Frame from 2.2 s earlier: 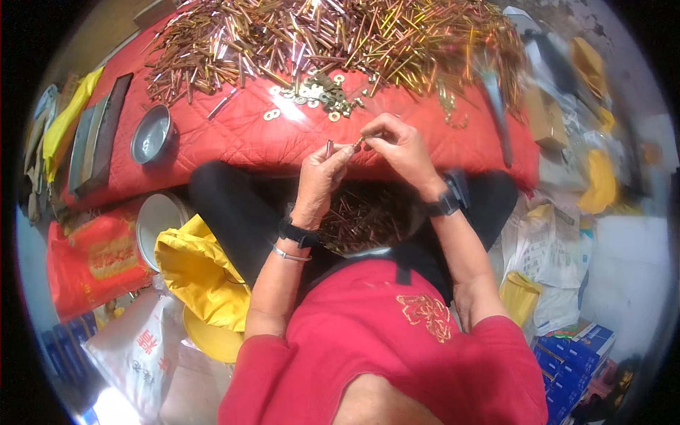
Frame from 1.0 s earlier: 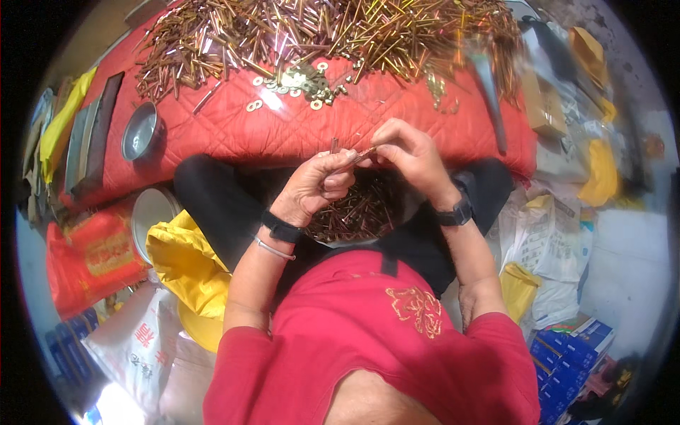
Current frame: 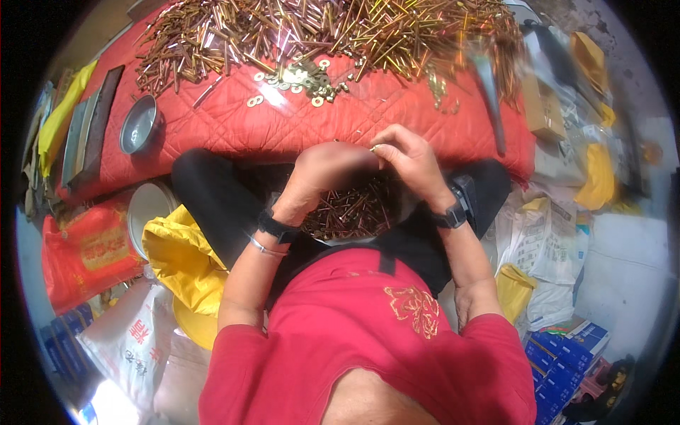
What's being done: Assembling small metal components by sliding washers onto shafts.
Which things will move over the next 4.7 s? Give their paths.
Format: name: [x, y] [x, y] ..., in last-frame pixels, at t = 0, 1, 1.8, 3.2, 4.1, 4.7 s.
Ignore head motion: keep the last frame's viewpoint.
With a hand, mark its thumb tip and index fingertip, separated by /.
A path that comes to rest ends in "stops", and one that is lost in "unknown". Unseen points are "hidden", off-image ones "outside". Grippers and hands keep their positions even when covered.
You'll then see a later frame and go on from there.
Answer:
bolt with sleeve and washer: [372, 150] [362, 150] [355, 147] hidden hidden hidden
copper-colored metal sleeve: [334, 144] [334, 146] [329, 144] hidden hidden [282, 75]
left hand: [353, 155]/[357, 161] [354, 151]/[355, 155] [349, 148]/[350, 154] [335, 100]/[339, 86] [326, 101]/[332, 87] [274, 81]/[290, 88]
right hand: [378, 146]/[378, 150] [372, 131]/[372, 108] [365, 133]/[367, 110] [371, 72]/[361, 65] [357, 109]/[352, 100] [349, 110]/[344, 109]

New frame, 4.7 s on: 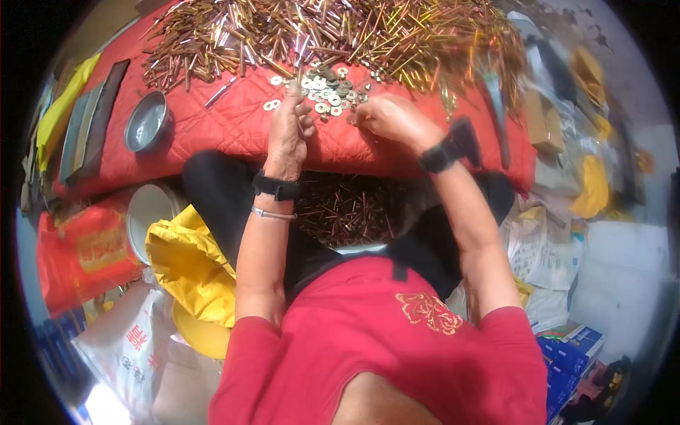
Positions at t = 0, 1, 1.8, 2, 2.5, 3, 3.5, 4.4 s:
copper-colored metal sleeve: [299, 81] [315, 112] [315, 118] [317, 119] [339, 134] [299, 112] [349, 138] [349, 140]
brass-colored bolt: [356, 110] [354, 116] [349, 123] [350, 130] [359, 146] [299, 103] [357, 130] [361, 132]
left hand: [291, 87]/[306, 95] [305, 112]/[304, 103] [302, 116]/[302, 113] [305, 115]/[305, 114] [339, 133]/[342, 130] [294, 113]/[301, 113] [349, 134]/[351, 133] [345, 137]/[350, 143]
right hand: [365, 120]/[359, 119] [363, 121]/[356, 118] [361, 129]/[356, 119] [360, 133]/[354, 122] [375, 104]/[365, 98] [333, 122]/[332, 117] [364, 123]/[363, 119] [368, 128]/[364, 123]

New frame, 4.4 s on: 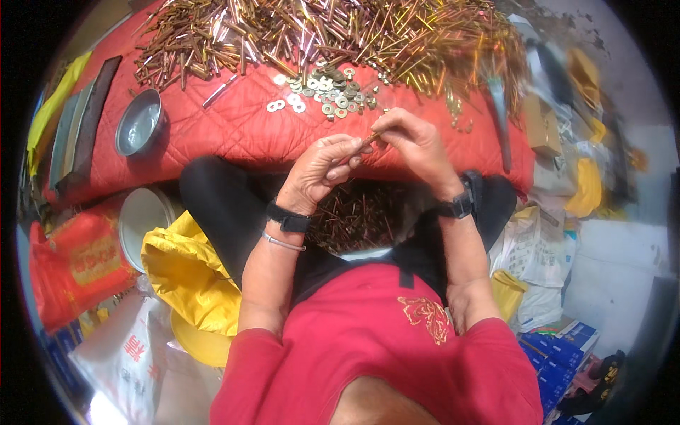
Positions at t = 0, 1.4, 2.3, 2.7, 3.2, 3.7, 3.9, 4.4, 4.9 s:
copper-colored metal sleeve: [361, 145] [368, 141] [372, 142] [369, 143] [367, 157] hidden hidden hidden hidden
copper-colored metal sleeve: hidden hidden hidden hidden hidden hidden [254, 51] [295, 99] [293, 99]
brass-colored bolt: hidden hidden hidden hidden hidden hidden hidden [394, 90] [356, 113]
left hand: [357, 141]/[362, 147] [365, 143]/[364, 148] [365, 145]/[366, 151] [364, 144]/[364, 150] [363, 161]/[360, 164] [285, 59]/[265, 74] [274, 59]/[272, 65] [334, 113]/[336, 105] [325, 109]/[325, 97]
right hand: [381, 133]/[377, 128] [380, 124]/[379, 97] [382, 129]/[386, 102] [379, 135]/[377, 111] [376, 153]/[366, 128] [402, 73]/[394, 63] [398, 64]/[393, 61] [418, 108]/[410, 83] [357, 121]/[358, 109]

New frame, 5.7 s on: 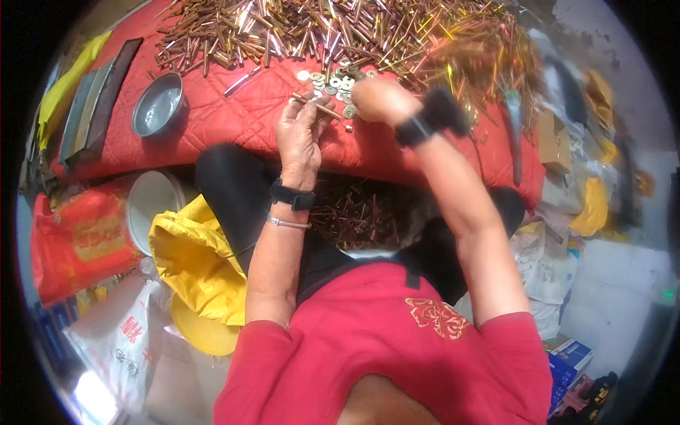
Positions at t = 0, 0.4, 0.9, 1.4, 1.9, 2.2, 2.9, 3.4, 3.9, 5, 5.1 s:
copper-colored metal sleeve: [317, 106] [323, 108] [328, 107] [343, 112] [307, 106] [347, 117] [377, 143] [385, 138] stops
brass-colored bolt: [374, 114] [374, 114] [364, 118] [373, 126] [306, 90] [360, 113] [389, 137] [394, 134] [400, 133] hidden hidden
left hand: [313, 102]/[312, 94] [316, 104]/[318, 99] [321, 105]/[323, 101] [337, 111]/[339, 108] [296, 102]/[309, 100] [346, 115]/[350, 120] [373, 140]/[377, 149] [380, 138]/[380, 146] stops
right hand: [367, 106]/[362, 105] [383, 119]/[379, 111] [375, 126]/[369, 112] [371, 102]/[369, 93] [352, 129]/[354, 121] [378, 119]/[375, 112] [396, 135]/[394, 133] [399, 129]/[396, 132] [404, 124]/[403, 120] [397, 128]/[401, 100] [399, 129]/[403, 102]

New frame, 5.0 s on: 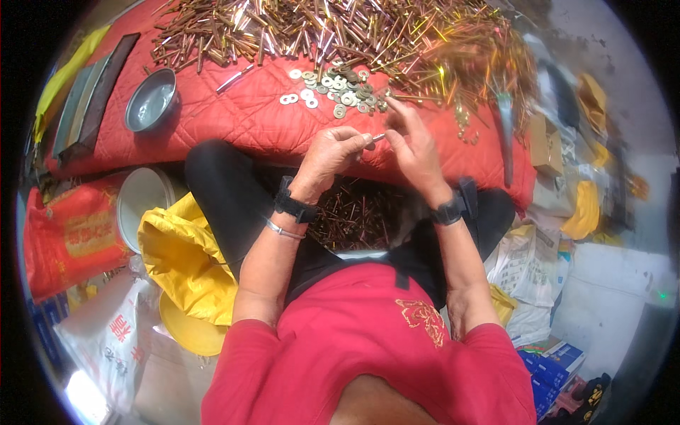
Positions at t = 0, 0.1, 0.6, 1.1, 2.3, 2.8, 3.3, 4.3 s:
copper-colored metal sleeve: [235, 78] [235, 78] [235, 78] [235, 78] [239, 73] [318, 95] [310, 95] [331, 115]
brass-colored bolt: hidden hidden hidden hidden hidden [430, 128] [368, 119] [368, 125]
left hand: [370, 138]/[371, 148] [371, 138]/[372, 148] [370, 139]/[371, 150] [372, 143]/[373, 152] [234, 76]/[231, 71] [336, 101]/[332, 94] [323, 106]/[322, 102] [328, 115]/[329, 113]
right hand: [388, 127]/[392, 100] [389, 129]/[394, 102] [390, 129]/[396, 101] [390, 130]/[396, 105] [405, 102]/[403, 96] [437, 132]/[438, 126] [376, 127]/[372, 119] [376, 132]/[372, 123]

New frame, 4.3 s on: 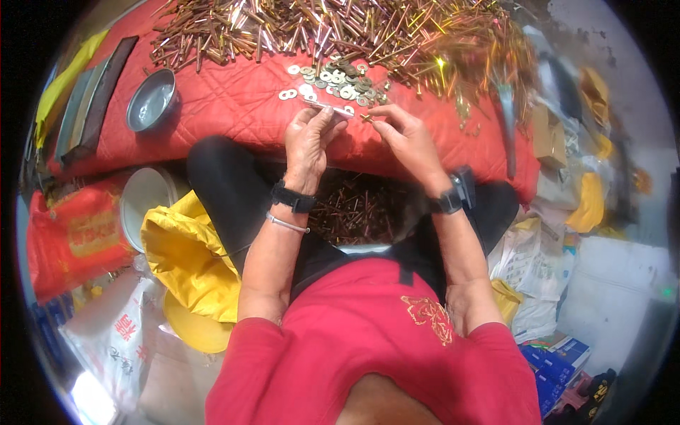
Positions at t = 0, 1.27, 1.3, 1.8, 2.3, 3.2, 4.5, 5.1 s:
copper-colored metal sleeve: [329, 108] [346, 111] [341, 109] [352, 107] [363, 105] [386, 138] [410, 157] [418, 161]
brass-colored bolt: [368, 118] [375, 125] [373, 126] [370, 125] [354, 95] [397, 130] [407, 153] [411, 157]
left hand: [327, 109]/[328, 108] [342, 114]/[344, 112] [340, 112]/[341, 109] [364, 129]/[367, 123] [361, 115]/[366, 114] [378, 137]/[385, 150] [391, 156]/[388, 160] [397, 155]/[392, 162]
right hand: [376, 125]/[371, 116] [387, 102]/[386, 94] [385, 103]/[384, 95] [400, 113]/[397, 107] [398, 123]/[395, 118] [407, 128]/[407, 120] [415, 151]/[410, 149] [418, 144]/[421, 120]

